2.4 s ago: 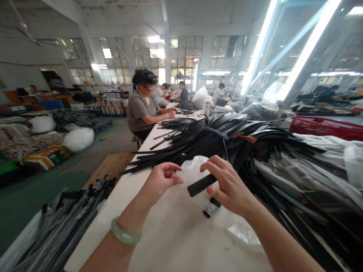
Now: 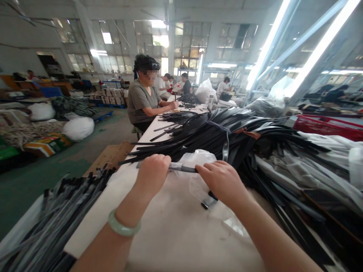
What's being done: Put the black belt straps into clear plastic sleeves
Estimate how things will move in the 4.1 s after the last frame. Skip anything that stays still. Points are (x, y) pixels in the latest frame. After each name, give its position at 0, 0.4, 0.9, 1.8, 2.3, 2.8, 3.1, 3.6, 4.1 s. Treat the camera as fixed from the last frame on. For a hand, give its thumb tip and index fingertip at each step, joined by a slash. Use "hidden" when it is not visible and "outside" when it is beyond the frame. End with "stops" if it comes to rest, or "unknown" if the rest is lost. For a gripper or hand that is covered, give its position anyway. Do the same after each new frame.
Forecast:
black belt strap: (194, 170) (192, 169) (186, 167) (179, 166) (175, 171) (145, 176) (140, 171) (140, 173) (145, 173)
clear plastic sleeve: (175, 166) (133, 168) (124, 175) (122, 175) (132, 173) (130, 176) (128, 173) (125, 176) (135, 173)
left hand: (168, 165)/(168, 169) (172, 164)/(168, 168) (170, 162)/(166, 168) (162, 167)/(160, 170) (174, 167)/(171, 170) (178, 175)/(176, 175) (169, 170)/(169, 170) (170, 169)/(171, 171) (176, 175)/(176, 176)
right hand: (201, 174)/(198, 174) (202, 173)/(198, 173) (195, 174)/(197, 174) (195, 173)/(192, 159) (195, 180)/(191, 169) (187, 191)/(184, 177) (200, 185)/(195, 175) (194, 187)/(194, 180) (192, 184)/(189, 182)

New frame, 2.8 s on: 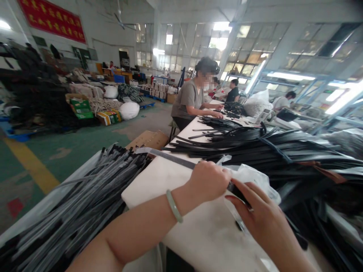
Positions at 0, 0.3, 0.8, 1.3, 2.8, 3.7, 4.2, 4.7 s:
clear plastic sleeve: hidden hidden hidden hidden hidden (218, 163) (202, 180) (179, 205)
left hand: (223, 178)/(219, 177) (214, 169)/(213, 169) (215, 169)/(214, 171) (219, 177)/(218, 178) (106, 145)/(96, 148) (216, 153)/(215, 159) unknown
right hand: (234, 197)/(232, 182) (252, 197)/(246, 185) (243, 197)/(240, 190) (241, 193)/(235, 190) unknown

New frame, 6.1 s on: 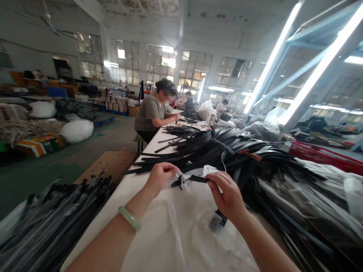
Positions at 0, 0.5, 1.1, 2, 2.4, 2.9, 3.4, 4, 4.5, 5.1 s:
clear plastic sleeve: (175, 230) (184, 229) (182, 221) (184, 226) (172, 225) (170, 219) (147, 233) outside hidden hidden
black belt strap: (204, 180) (207, 178) (207, 180) (201, 187) (201, 186) (203, 182) (226, 174) (182, 198) hidden outside
left hand: (179, 169)/(179, 170) (190, 178)/(187, 170) (191, 177)/(186, 167) (191, 186)/(193, 177) (187, 183)/(193, 179) (190, 180)/(193, 176) (190, 192)/(189, 183) (150, 188)/(150, 192) outside unknown
right hand: (210, 182)/(205, 179) (213, 181)/(209, 182) (212, 181)/(208, 185) (207, 187)/(207, 193) (207, 188)/(205, 187) (206, 184)/(207, 185) (202, 190)/(202, 194) (211, 201)/(195, 190) unknown

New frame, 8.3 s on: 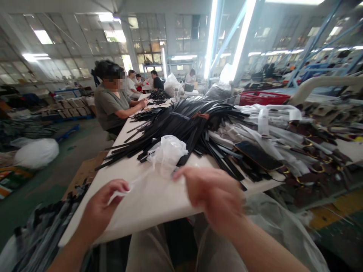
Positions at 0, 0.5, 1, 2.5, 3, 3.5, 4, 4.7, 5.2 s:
clear plastic sleeve: (139, 181) hidden hidden (130, 189) (129, 191) (130, 187) (132, 187) (136, 169) (134, 181)
black belt strap: hidden hidden hidden (147, 143) (147, 144) (139, 146) (145, 147) (152, 141) (145, 142)

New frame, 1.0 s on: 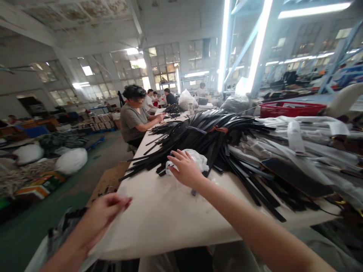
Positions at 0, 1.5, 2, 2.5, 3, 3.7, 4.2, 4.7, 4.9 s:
clear plastic sleeve: hidden (152, 203) (151, 205) (153, 200) (155, 202) (160, 183) (158, 196) (154, 202) (153, 204)
black belt strap: hidden (168, 156) (167, 157) (163, 160) (168, 161) (174, 155) (168, 156) (168, 162) (171, 168)
right hand: (169, 167)/(167, 157) (171, 154)/(168, 155) (171, 154)/(170, 156) (170, 157)/(164, 158) (177, 159)/(172, 161) (175, 147)/(177, 161) (162, 160)/(162, 167) (161, 161)/(162, 169) (175, 149)/(173, 155)

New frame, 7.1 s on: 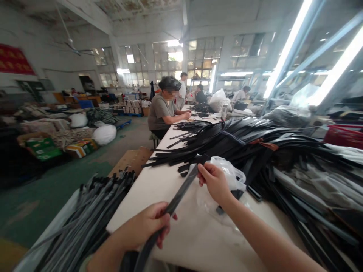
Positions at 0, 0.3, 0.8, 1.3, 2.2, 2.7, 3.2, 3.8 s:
clear plastic sleeve: (149, 248) outside hidden hidden hidden hidden hidden hidden
black belt strap: (149, 248) outside hidden hidden hidden hidden hidden hidden
clear plastic sleeve: hidden hidden hidden (208, 200) (195, 210) (171, 207) (137, 202) (170, 202)
left hand: (173, 214)/(173, 220) (48, 257)/(53, 263) (129, 176)/(127, 167) (198, 206)/(201, 208) (181, 190)/(171, 198) unknown
right hand: (196, 166)/(198, 177) (184, 186)/(181, 187) (216, 155)/(211, 155) (205, 173)/(198, 169) stops

